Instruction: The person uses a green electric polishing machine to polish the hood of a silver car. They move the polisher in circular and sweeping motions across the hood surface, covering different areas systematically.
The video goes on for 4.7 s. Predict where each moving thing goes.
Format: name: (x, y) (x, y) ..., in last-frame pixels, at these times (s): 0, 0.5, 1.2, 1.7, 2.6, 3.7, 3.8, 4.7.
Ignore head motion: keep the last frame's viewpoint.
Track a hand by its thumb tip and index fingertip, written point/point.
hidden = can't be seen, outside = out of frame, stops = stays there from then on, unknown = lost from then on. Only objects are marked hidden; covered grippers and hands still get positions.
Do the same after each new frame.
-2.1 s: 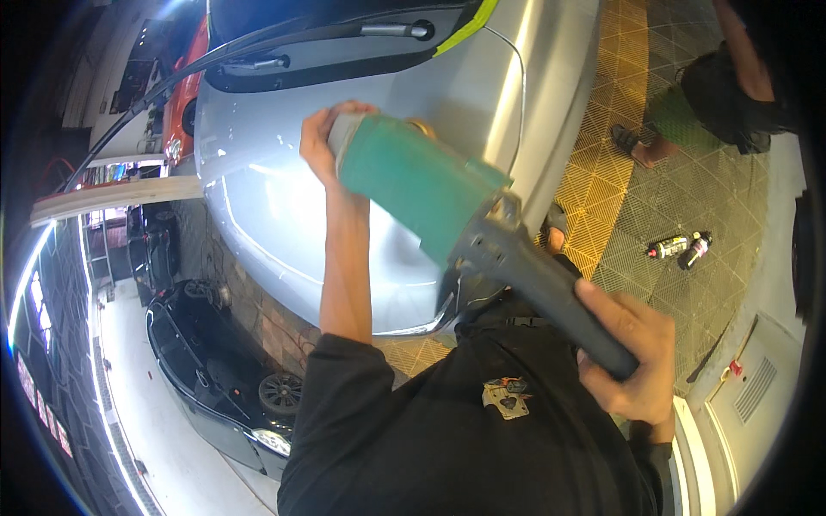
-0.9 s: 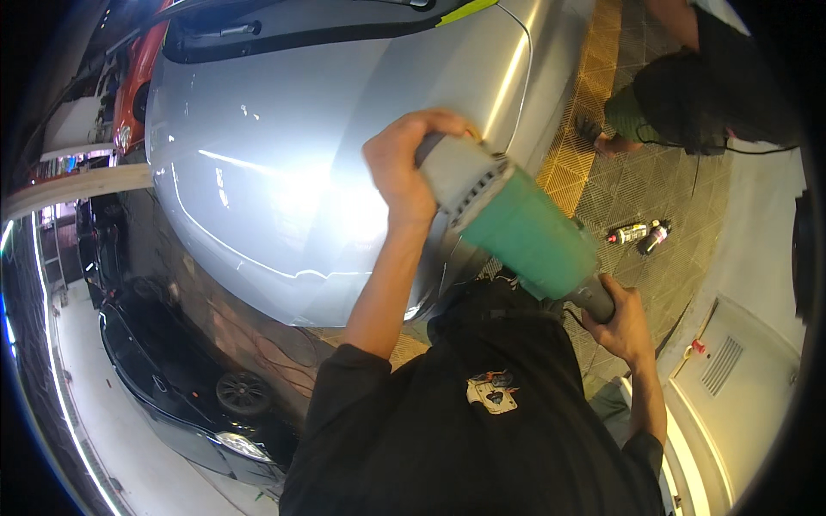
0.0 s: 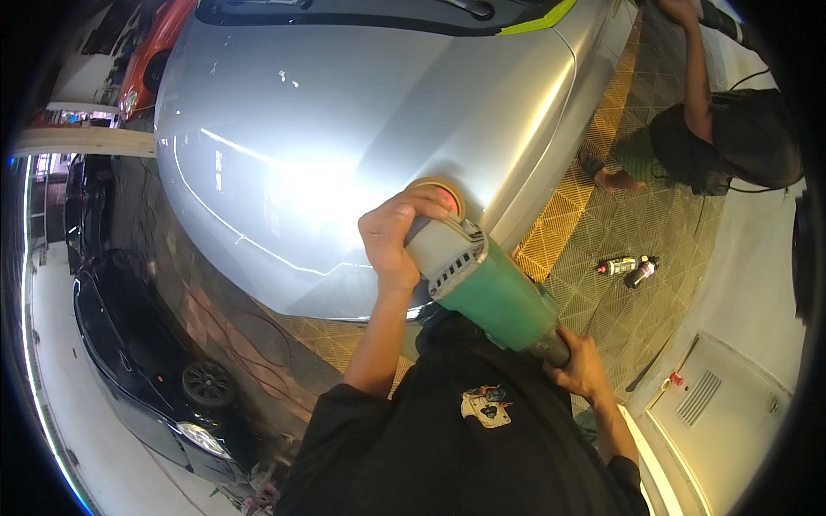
green electric polisher: (487, 286) (464, 292) (410, 334) (525, 274) (548, 201) (305, 100) (284, 103) (334, 95)
left hand: (405, 211)/(440, 211) (361, 225)/(405, 221) (284, 326)/(308, 317) (443, 200)/(472, 199) (503, 240)/(476, 222) (332, 105)/(337, 106) (301, 108)/(317, 106) (377, 140)/(362, 133)
right hand: (548, 367)/(552, 332) (544, 377)/(547, 340) (517, 362)/(508, 329) (590, 348)/(592, 317) (577, 338)/(581, 322) (360, 190)/(375, 156) (338, 193)/(352, 152) (353, 200)/(371, 171)

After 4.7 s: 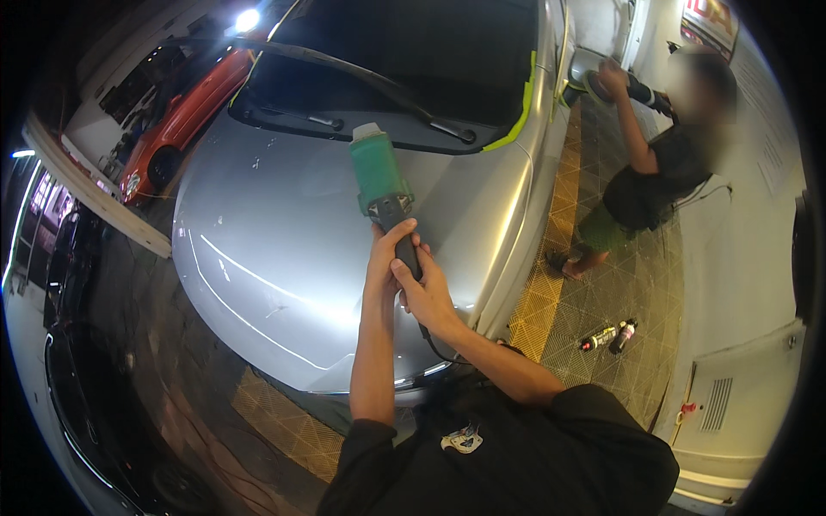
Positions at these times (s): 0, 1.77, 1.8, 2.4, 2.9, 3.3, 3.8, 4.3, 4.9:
green electric polisher: (382, 188) (324, 171) (320, 170) (299, 180) (409, 210) (336, 198) (295, 215) (394, 260) (264, 233)
left hand: (412, 220)/(396, 220) (338, 210)/(340, 203) (332, 209)/(334, 203) (310, 222)/(310, 212) (403, 270)/(404, 243) (335, 250)/(339, 226) (305, 264)/(307, 246) (386, 320)/(391, 287) (280, 282)/(281, 261)
right hand: (395, 262)/(402, 249) (306, 228)/(317, 229) (301, 227)/(313, 227) (281, 241)/(302, 230) (368, 280)/(398, 271) (304, 263)/(327, 256) (279, 284)/(307, 272) (352, 327)/(376, 316) (256, 302)/(285, 287)

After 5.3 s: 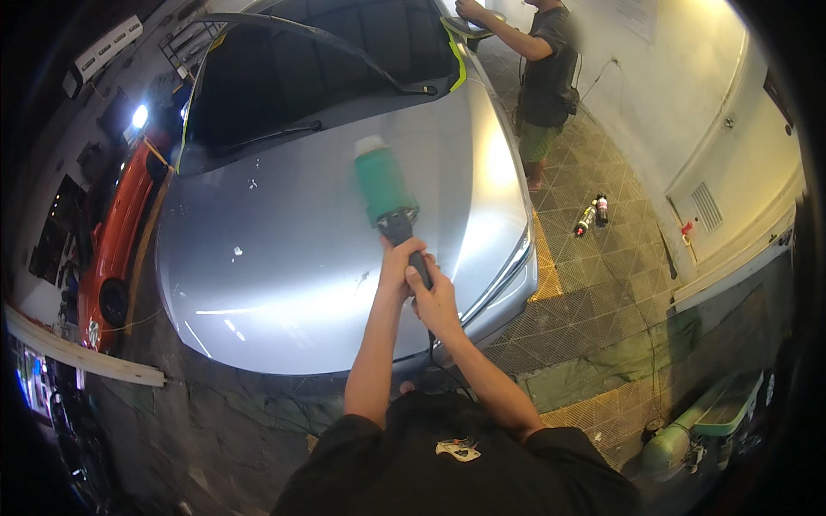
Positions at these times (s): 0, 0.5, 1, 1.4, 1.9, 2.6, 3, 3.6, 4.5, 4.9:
green electric polisher: (387, 200) (411, 211) (332, 249) (441, 225) (351, 240) (351, 248) (438, 240) (373, 258) (449, 242) (445, 209)
left hand: (421, 243)/(398, 231) (429, 264)/(413, 242) (371, 297)/(356, 281) (463, 283)/(442, 256) (373, 262)/(365, 257) (375, 277)/(374, 271) (443, 262)/(439, 263) (382, 285)/(389, 289) (451, 265)/(446, 268) (451, 230)/(447, 244)
right hand: (409, 271)/(416, 261) (406, 285)/(415, 273) (357, 326)/(376, 306) (444, 304)/(446, 295) (368, 319)/(380, 303) (373, 297)/(372, 318) (450, 287)/(429, 320) (392, 297)/(379, 336) (465, 280)/(446, 314) (451, 286)/(447, 305)

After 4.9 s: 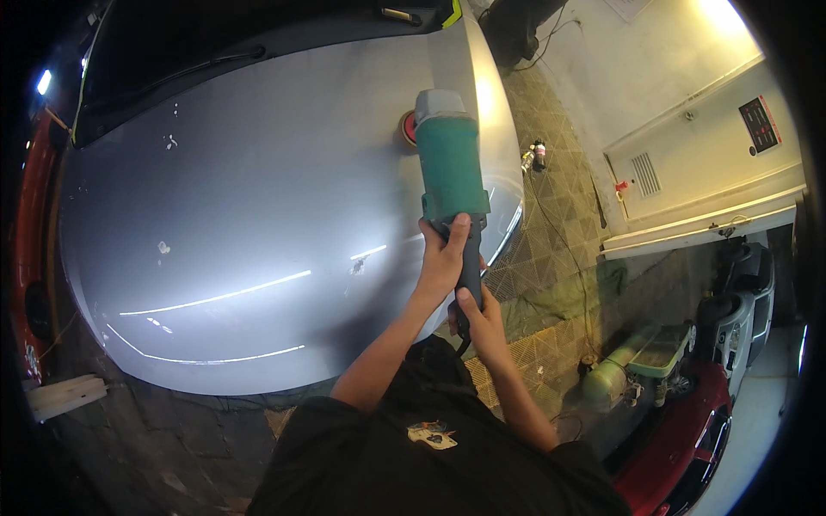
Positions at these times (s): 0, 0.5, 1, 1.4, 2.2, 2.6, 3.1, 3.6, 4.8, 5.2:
green electric polisher: (453, 183) (416, 230) (352, 246) (349, 223) (322, 219) (333, 229) (392, 210) (381, 204) (377, 79) (331, 79)
left hand: (468, 214)/(447, 222) (454, 290)/(412, 261) (402, 303)/(359, 275) (398, 274)/(357, 249) (366, 276)/(340, 250) (380, 297)/(338, 262) (437, 271)/(395, 243) (445, 279)/(402, 255) (422, 140)/(391, 131) (380, 134)/(354, 123)
right hand: (471, 282)/(454, 294) (418, 355)/(446, 331) (427, 364)/(397, 372) (450, 351)/(435, 345) outside (520, 491)/(606, 445) (405, 338)/(409, 329) (415, 338)/(417, 331) (389, 194)/(391, 195) (353, 195)/(356, 195)

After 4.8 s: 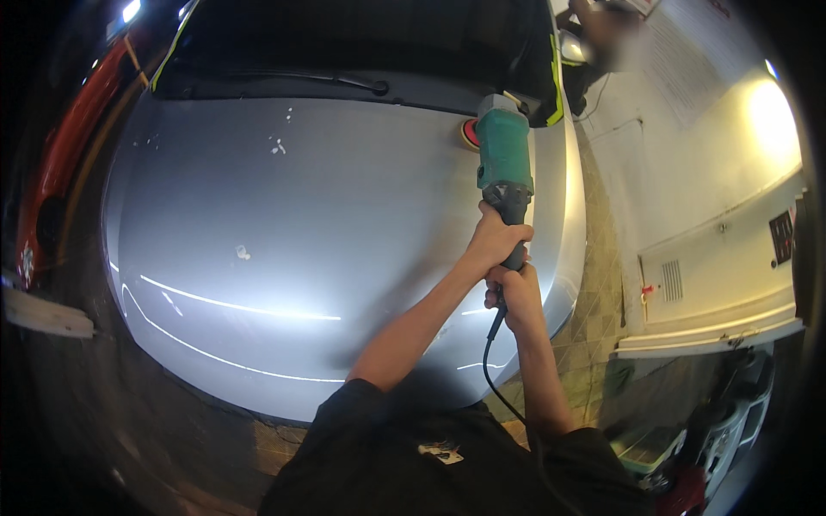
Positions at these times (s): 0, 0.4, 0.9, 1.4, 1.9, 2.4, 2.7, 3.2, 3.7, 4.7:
green electric polisher: (503, 165) (469, 151) (387, 136) (433, 144) (534, 161) (421, 145) (449, 143) (502, 155) (532, 158) (495, 153)
left hand: (527, 232)/(494, 212) (497, 218)/(469, 196) (426, 195)/(414, 189) (451, 210)/(442, 211) (540, 213)/(531, 211) (438, 201)/(432, 207) (456, 203)/(450, 207) (501, 212)/(491, 208) (526, 209)/(522, 214) (515, 208)/(496, 196)
right hand: (491, 273)/(491, 274) (463, 266)/(465, 267) (396, 254)/(401, 257) (431, 242)/(423, 246) (533, 228)/(508, 249) (435, 226)/(416, 249) (458, 229)/(433, 256) (501, 232)/(477, 255) (528, 228)/(500, 245) (509, 224)/(493, 250)

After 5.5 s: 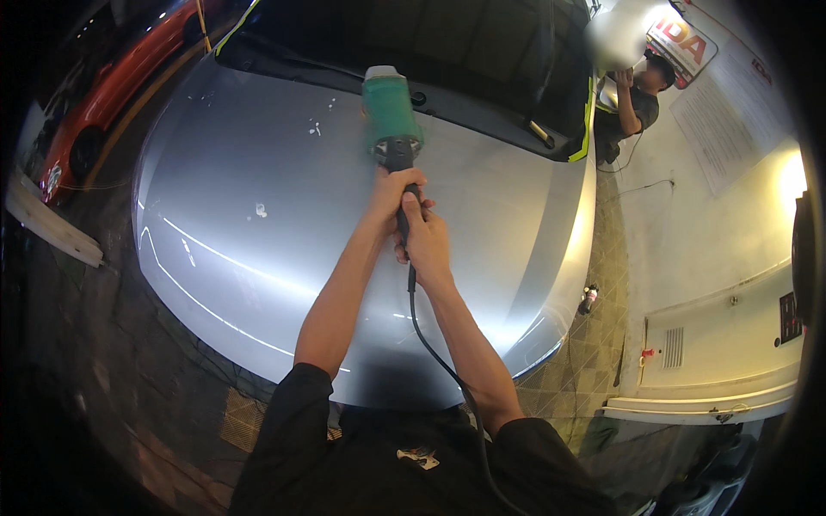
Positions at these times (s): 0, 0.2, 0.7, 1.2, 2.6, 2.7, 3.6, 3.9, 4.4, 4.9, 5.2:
green electric polisher: (391, 126) (397, 133) (531, 196) (539, 217) (537, 204) (542, 203) (518, 253) (482, 319) (499, 329) (545, 288) (565, 237)
left hand: (424, 176)/(416, 177) (427, 190)/(418, 188) (533, 255)/(516, 235) (537, 280)/(521, 250) (528, 256)/(521, 256) (530, 254)/(522, 254) (494, 306)/(488, 296) (467, 352)/(462, 339) (503, 354)/(495, 317) (556, 316)/(531, 272) (578, 260)/(546, 223)
right hand: (410, 192)/(401, 223) (414, 207)/(402, 237) (524, 265)/(498, 283) (524, 286)/(498, 303) (515, 268)/(487, 286) (516, 266)/(488, 283) (472, 317)/(444, 321) (438, 385)/(412, 386) (464, 411)/(441, 410) (513, 367)/(516, 379) (540, 322)/(545, 332)

